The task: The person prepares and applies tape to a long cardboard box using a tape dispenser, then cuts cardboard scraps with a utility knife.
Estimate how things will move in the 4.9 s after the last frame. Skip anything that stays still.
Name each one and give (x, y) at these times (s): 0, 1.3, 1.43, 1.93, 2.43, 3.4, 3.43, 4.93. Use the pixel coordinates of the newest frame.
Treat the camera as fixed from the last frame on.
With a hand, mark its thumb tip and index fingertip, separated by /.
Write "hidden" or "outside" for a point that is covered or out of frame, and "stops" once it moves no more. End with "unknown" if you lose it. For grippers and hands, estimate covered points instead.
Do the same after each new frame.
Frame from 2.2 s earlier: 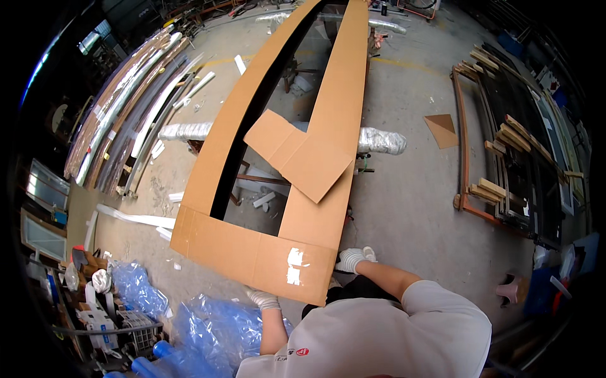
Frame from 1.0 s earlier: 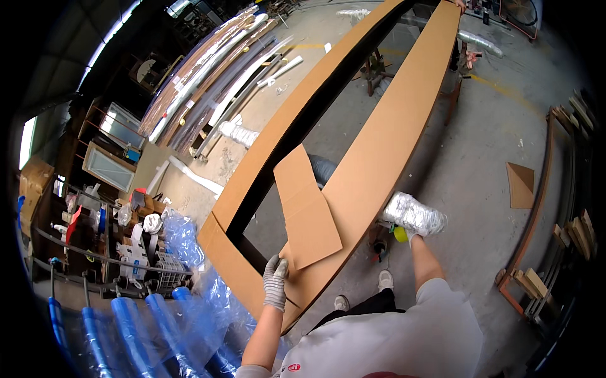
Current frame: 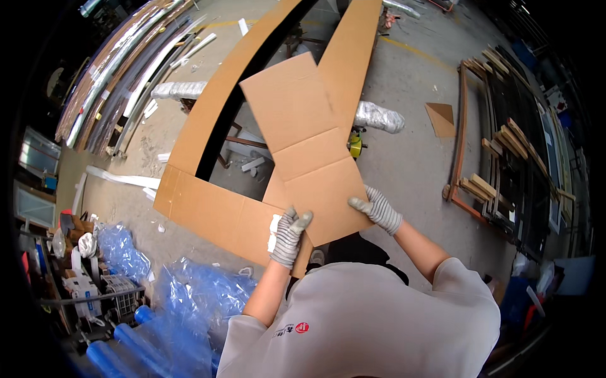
creased brown cardboard piece: (305, 149) (276, 200) (278, 193) (281, 180) (273, 185) (213, 164) (214, 163) (224, 199)
knife with green cord: hidden (371, 164) (384, 148) (331, 110) (247, 90) (266, 172) (266, 172) (311, 140)
left hand: (306, 214)/(305, 200) (260, 199)/(255, 194) (261, 193)/(260, 190) (263, 192)/(262, 189) (258, 193)/(256, 190) (182, 174)/(177, 167) (182, 171)/(177, 164) (175, 203)/(181, 200)
right hand: (348, 200)/(343, 191) (373, 157)/(368, 163) (387, 150)/(380, 155) (338, 124)/(335, 112) (266, 105)/(255, 81) (275, 182)/(258, 168) (276, 182)/(259, 168) (308, 148)/(317, 142)

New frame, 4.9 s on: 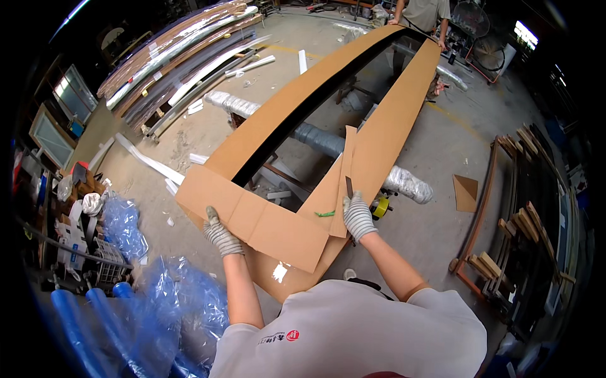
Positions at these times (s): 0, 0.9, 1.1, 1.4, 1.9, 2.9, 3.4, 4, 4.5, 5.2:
creased brown cardboard piece: (254, 219) (246, 220) (252, 220) (259, 218) (271, 208) (258, 176) (252, 173) (265, 180) (266, 196) (265, 195)
knife with green cord: (350, 192) (344, 187) (327, 201) (349, 196) (315, 155) (286, 196) (308, 245) (325, 197) (346, 189) (346, 190)
straight cardboard strip: hidden hidden hidden hidden hidden hidden hidden hidden (374, 147) (299, 200)
left hand: (210, 207)/(215, 206) (196, 221)/(200, 211) (211, 212)/(216, 207) (222, 205)/(222, 197) (256, 200)/(259, 210) (249, 182)/(242, 175) (226, 150)/(232, 153) (234, 174)/(235, 167) (273, 197)/(274, 193) (276, 223)/(277, 216)
right hand: (346, 198)/(355, 194) (336, 194)/(339, 186) (321, 211)/(330, 207) (350, 203)/(354, 201) (328, 174)/(324, 155) (289, 209)/(277, 183) (318, 254)/(310, 233) (317, 215)/(317, 208) (358, 181)/(355, 179) (324, 213)/(336, 196)

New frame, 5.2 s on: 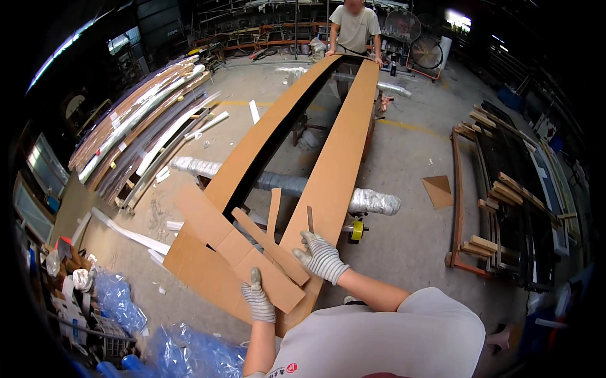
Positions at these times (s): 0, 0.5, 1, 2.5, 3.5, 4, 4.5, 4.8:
creased brown cardboard piece: (239, 248) (248, 250) (276, 247) (253, 243) (243, 227) (216, 229) (244, 258) (276, 258)
knife with green cord: (311, 225) (302, 235) (253, 167) (238, 196) (254, 232) (276, 271) (330, 291) (356, 262)
straight cardboard strip: (270, 246) (270, 246) (270, 246) (270, 246) (270, 246) (270, 246) (270, 246) (275, 230)
left hand: (255, 270)/(255, 265) (241, 257)/(243, 250) (274, 265)/(274, 265) (244, 248)/(235, 239) (247, 241)/(246, 241) (199, 225)/(204, 230) (217, 238)/(221, 241) (278, 234)/(237, 239)
right hand: (297, 251)/(304, 233) (313, 244)/(307, 234) (267, 179)/(257, 162) (256, 212)/(243, 189) (262, 244)/(250, 223) (291, 280)/(276, 267) (349, 291)/(336, 287) (367, 264)/(359, 255)

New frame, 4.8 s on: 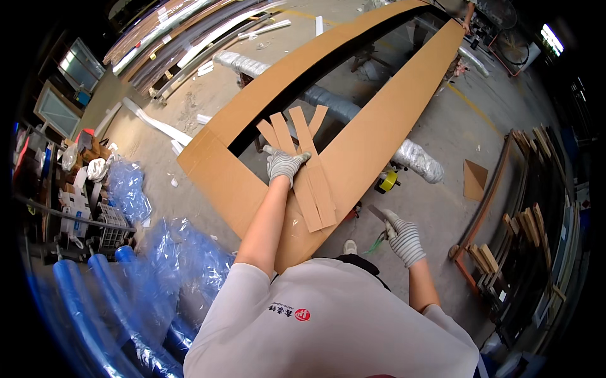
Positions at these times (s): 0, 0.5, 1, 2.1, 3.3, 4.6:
creased brown cardboard piece: (299, 180) (272, 161) (248, 209) (155, 258) (71, 197) hidden
knife with green cord: (380, 215) (391, 178) hidden hidden hidden hidden
left hand: (310, 155)/(265, 148) (284, 153)/(266, 139) (247, 203)/(247, 188) (148, 258)/(152, 252) (83, 217)/(89, 218) (207, 183)/(234, 156)
right hand: (389, 222)/(385, 210) (398, 181)/(394, 183) (388, 192)/(385, 196) (183, 269)/(185, 265) (79, 195)/(81, 198) (160, 266)/(165, 277)

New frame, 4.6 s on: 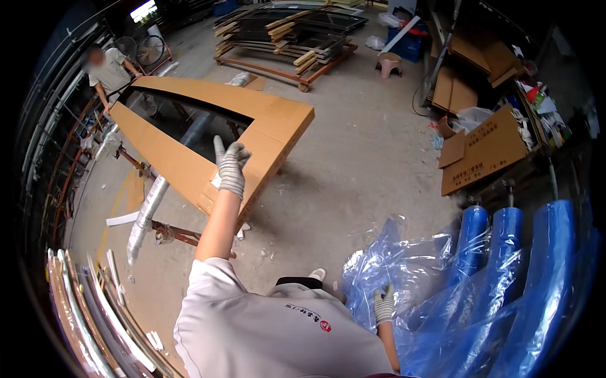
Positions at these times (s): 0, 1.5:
left hand: (237, 144)/(219, 138) (447, 93)/(444, 96)
right hand: (377, 292)/(389, 283) (446, 175)/(453, 186)

